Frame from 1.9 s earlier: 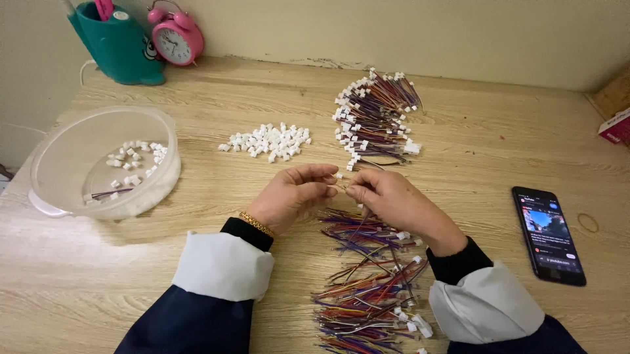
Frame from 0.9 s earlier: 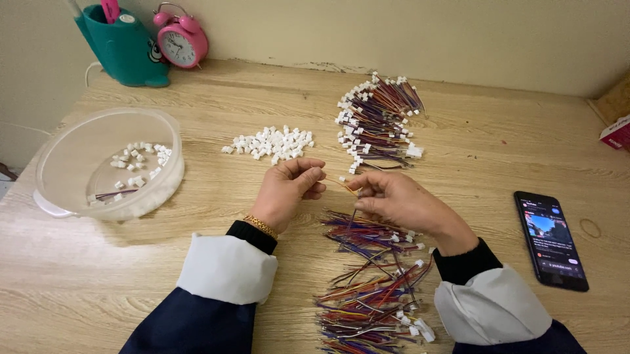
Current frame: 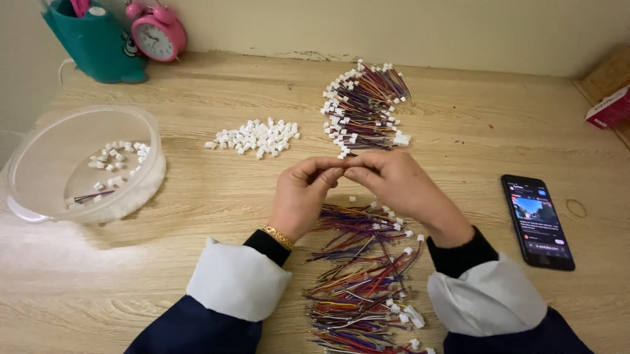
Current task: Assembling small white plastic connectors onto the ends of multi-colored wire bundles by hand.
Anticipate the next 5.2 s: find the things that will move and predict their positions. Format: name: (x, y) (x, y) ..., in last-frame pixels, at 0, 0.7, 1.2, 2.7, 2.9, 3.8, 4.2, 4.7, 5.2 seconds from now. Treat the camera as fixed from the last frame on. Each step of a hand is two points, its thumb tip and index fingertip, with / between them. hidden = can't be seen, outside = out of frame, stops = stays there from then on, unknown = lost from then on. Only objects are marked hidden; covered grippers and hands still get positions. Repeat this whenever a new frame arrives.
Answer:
yellow-orange wire: (346, 167) (371, 170) (360, 161) (346, 171) (347, 170) (348, 173) stops
left hand: (342, 169)/(345, 162) (358, 179)/(359, 167) (372, 185)/(368, 191) (328, 168)/(334, 159) (328, 168)/(335, 159) (330, 169)/(338, 161) (329, 169)/(336, 161) (332, 171)/(338, 162) (339, 173)/(341, 159)
right hand: (346, 167)/(340, 165) (377, 153)/(373, 155) (370, 157)/(367, 157) (351, 172)/(347, 176) (352, 173)/(348, 175) (356, 176)/(353, 180) (356, 176)/(354, 185) stops

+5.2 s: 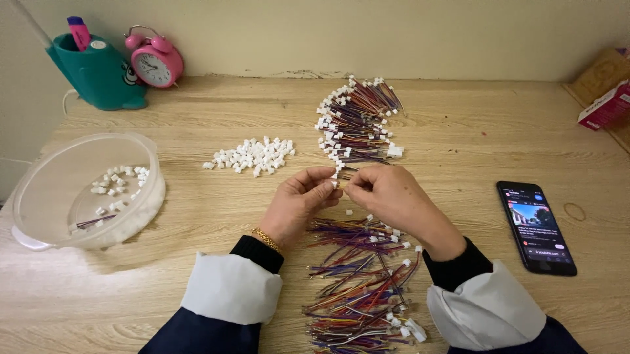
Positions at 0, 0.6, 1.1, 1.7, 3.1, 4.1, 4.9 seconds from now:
dark brown wire: hidden hidden hidden hidden (327, 219) (327, 214) (337, 210)
small white connector: (348, 211) (348, 211) (348, 211) hidden (315, 182) stops
left hand: (333, 185)/(335, 172) (331, 182)/(331, 168) (347, 210)/(344, 203) (345, 217)/(344, 212) (314, 180)/(320, 175) stops
right hand: (350, 187)/(349, 197) (347, 183)/(342, 186) (353, 183)/(353, 182) (348, 185)/(351, 179) (341, 227)/(348, 224) (337, 208)/(337, 206) (346, 187)/(347, 193)

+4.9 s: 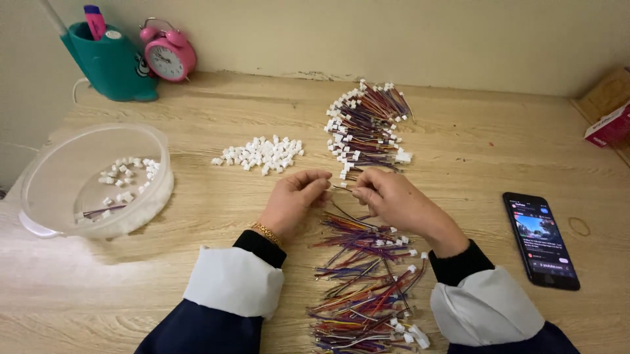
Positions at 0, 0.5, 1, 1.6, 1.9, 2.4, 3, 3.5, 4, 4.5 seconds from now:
small white connector: (329, 186) (334, 186) (333, 187) (332, 188) (332, 189) hidden hidden hidden hidden (345, 186)
left hand: (326, 182)/(329, 176) (332, 185)/(333, 183) (341, 185)/(340, 186) (337, 182)/(340, 182) (329, 177)/(333, 181) (341, 182)/(344, 184) (340, 186)/(341, 187) (343, 189)/(346, 184) (338, 187)/(340, 188) (340, 186)/(344, 183)
right hand: (357, 189)/(357, 195) (361, 186)/(358, 189) (348, 183)/(346, 185) stops

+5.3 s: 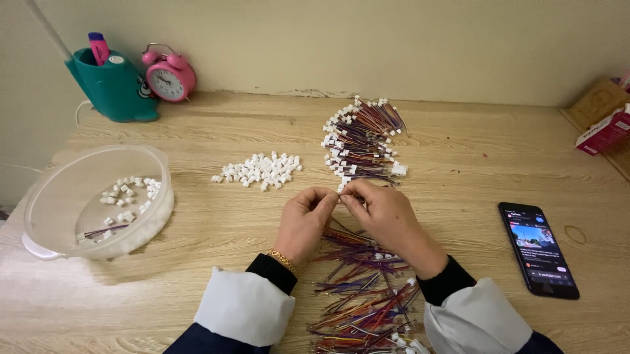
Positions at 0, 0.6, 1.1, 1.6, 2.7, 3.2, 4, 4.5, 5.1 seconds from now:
left hand: (338, 195)/(339, 200) (334, 196)/(337, 197) (331, 197)/(332, 191) (334, 196)/(337, 202) (337, 198)/(341, 197) (331, 200)/(338, 186) (328, 196)/(331, 187) stops

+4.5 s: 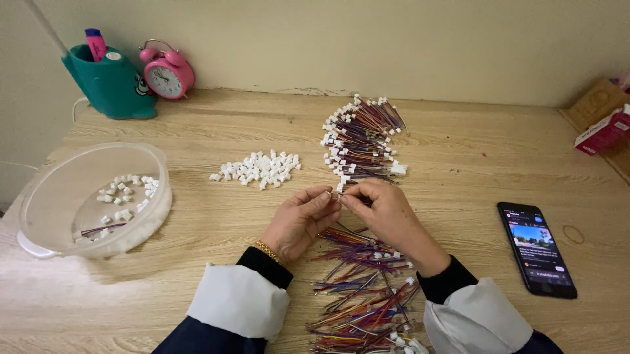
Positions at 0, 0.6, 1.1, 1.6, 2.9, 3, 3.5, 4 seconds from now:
dark brown wire: (349, 229) (350, 228) (351, 228) (353, 229) (346, 227) (347, 227) (349, 228) (347, 198)

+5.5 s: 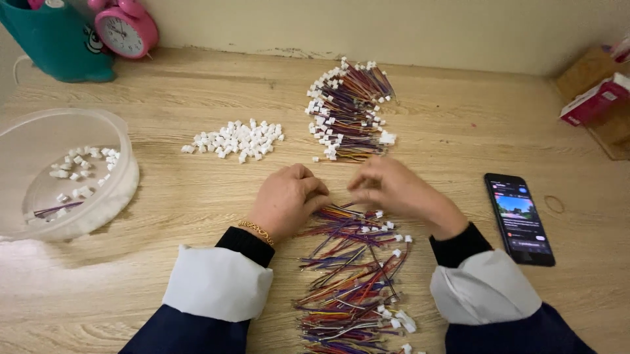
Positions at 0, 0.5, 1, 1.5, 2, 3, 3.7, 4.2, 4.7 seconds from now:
dark red wire: (341, 206) (353, 201) (350, 187) (322, 179) (320, 175) (322, 179) (319, 178) (322, 177) (325, 175)
left hand: (327, 199)/(323, 194) (326, 212)/(319, 206) (326, 186)/(323, 175) (320, 174)/(321, 173) (320, 172)/(320, 172) (251, 162)/(243, 157) (303, 160)/(305, 165) (306, 164)/(310, 170) (305, 164)/(313, 165)
right hand: (349, 199)/(351, 193) (381, 193)/(383, 192) (378, 187)/(378, 188) (325, 181)/(322, 183) (329, 172)/(325, 178) (328, 177)/(329, 187) (326, 174)/(323, 179) (328, 179)/(325, 178) (331, 176)/(329, 179)

